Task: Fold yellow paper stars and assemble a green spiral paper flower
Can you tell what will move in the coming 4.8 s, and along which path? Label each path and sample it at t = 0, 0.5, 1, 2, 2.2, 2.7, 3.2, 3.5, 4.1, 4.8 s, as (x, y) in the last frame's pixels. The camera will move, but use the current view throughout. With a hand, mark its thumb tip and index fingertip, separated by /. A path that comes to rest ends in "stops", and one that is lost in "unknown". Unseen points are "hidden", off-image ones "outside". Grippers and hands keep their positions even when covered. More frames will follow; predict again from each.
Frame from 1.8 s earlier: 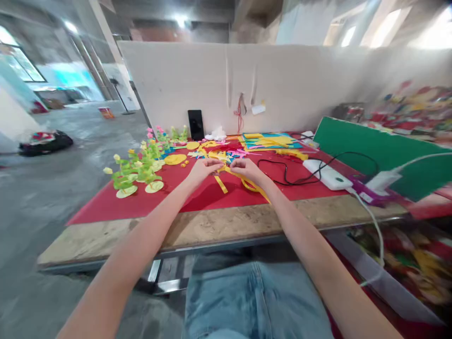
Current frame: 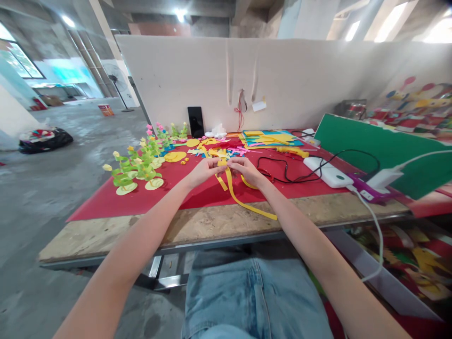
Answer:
long yellow paper strip: (234, 198) (237, 209) (243, 208) (251, 194) (251, 194) (251, 194) (251, 194) (252, 193) (247, 199) (235, 205)
left hand: (229, 167)/(223, 172) (230, 172)/(227, 176) (229, 169)/(227, 173) (227, 164)/(224, 168) (228, 163)/(224, 167) (226, 164)/(225, 165) (225, 163)/(224, 164) (224, 162)/(224, 164) (222, 156)/(226, 161) (229, 170)/(227, 170)

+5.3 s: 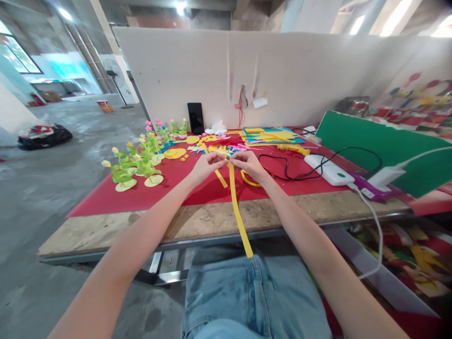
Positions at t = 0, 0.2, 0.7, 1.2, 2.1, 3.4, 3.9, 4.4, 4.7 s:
long yellow paper strip: (236, 207) (233, 206) (229, 205) (227, 203) (230, 202) (228, 200) (236, 197) (237, 202) (240, 199)

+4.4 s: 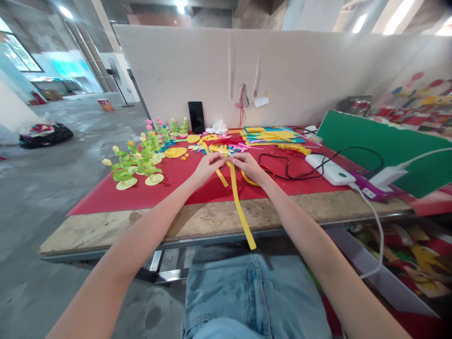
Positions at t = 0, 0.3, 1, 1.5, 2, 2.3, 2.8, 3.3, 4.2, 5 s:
long yellow paper strip: (237, 202) (241, 198) (240, 202) (237, 202) (235, 203) (236, 203) (240, 193) (247, 192) (251, 192) (255, 187)
right hand: (228, 159)/(230, 167) (228, 157)/(232, 166) (229, 158)/(229, 165) (229, 157)/(232, 164) (230, 158)/(235, 165) (230, 158)/(236, 165) (229, 161)/(231, 165) (230, 165)/(233, 169) (230, 166)/(235, 171) (230, 168)/(235, 172)

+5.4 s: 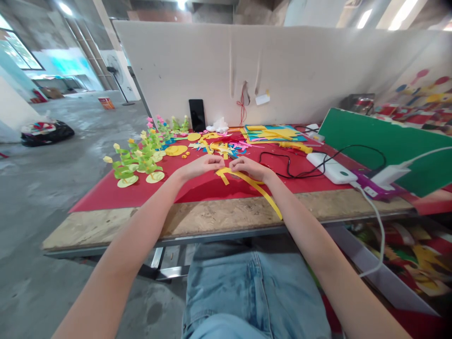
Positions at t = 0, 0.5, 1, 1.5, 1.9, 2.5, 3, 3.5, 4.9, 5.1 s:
long yellow paper strip: (256, 186) (255, 187) (251, 190) (231, 196) (210, 199) (245, 198) (244, 201) (235, 205) (194, 168) (200, 167)
left hand: (225, 166)/(219, 170) (228, 171)/(219, 174) (230, 166)/(228, 175) (228, 160)/(225, 168) (228, 163)/(227, 168) (233, 171)/(230, 175) (228, 170)/(226, 174) (228, 167)/(225, 176) (227, 157)/(225, 161) (228, 157)/(225, 161)
right hand: (232, 172)/(237, 175) (228, 170)/(230, 174) (231, 160)/(232, 165) (232, 159)/(234, 165) (230, 158)/(233, 165) (228, 160)/(233, 167) (229, 161)/(232, 168) (231, 165)/(232, 170) (227, 166)/(229, 171) (226, 167)/(230, 173)

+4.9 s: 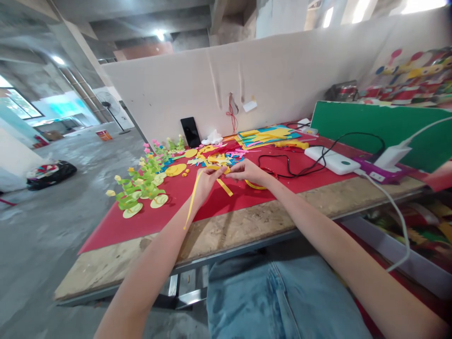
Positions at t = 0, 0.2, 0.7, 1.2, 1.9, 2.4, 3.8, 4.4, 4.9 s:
long yellow paper strip: (196, 186) (202, 183) (205, 183) (210, 187) (210, 184) (219, 199) (236, 194) (244, 181) (255, 173)
right hand: (227, 178)/(230, 182) (227, 178)/(231, 183) (227, 178)/(235, 184) (228, 171)/(239, 179) (231, 165)/(229, 171) (233, 168)/(234, 171) (230, 168)/(233, 169) (228, 171)/(227, 170) (229, 169)/(231, 172)

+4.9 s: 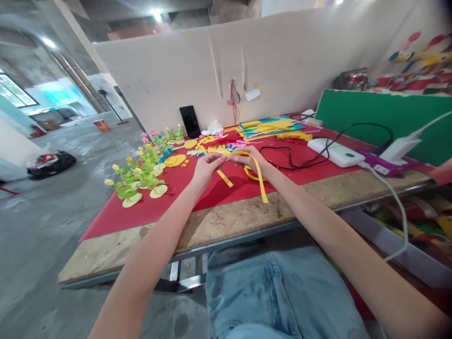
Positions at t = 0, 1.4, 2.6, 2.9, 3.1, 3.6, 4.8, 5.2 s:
long yellow paper strip: (256, 164) (254, 159) (222, 151) (217, 149) (209, 148) (210, 151) (213, 153) (214, 155)
right hand: (230, 159)/(232, 162) (230, 155)/(235, 160) (230, 154)/(230, 154) (232, 152)/(232, 153) (230, 154)/(231, 156) (225, 160)/(224, 152) (228, 158)/(229, 164) (231, 158)/(232, 165)

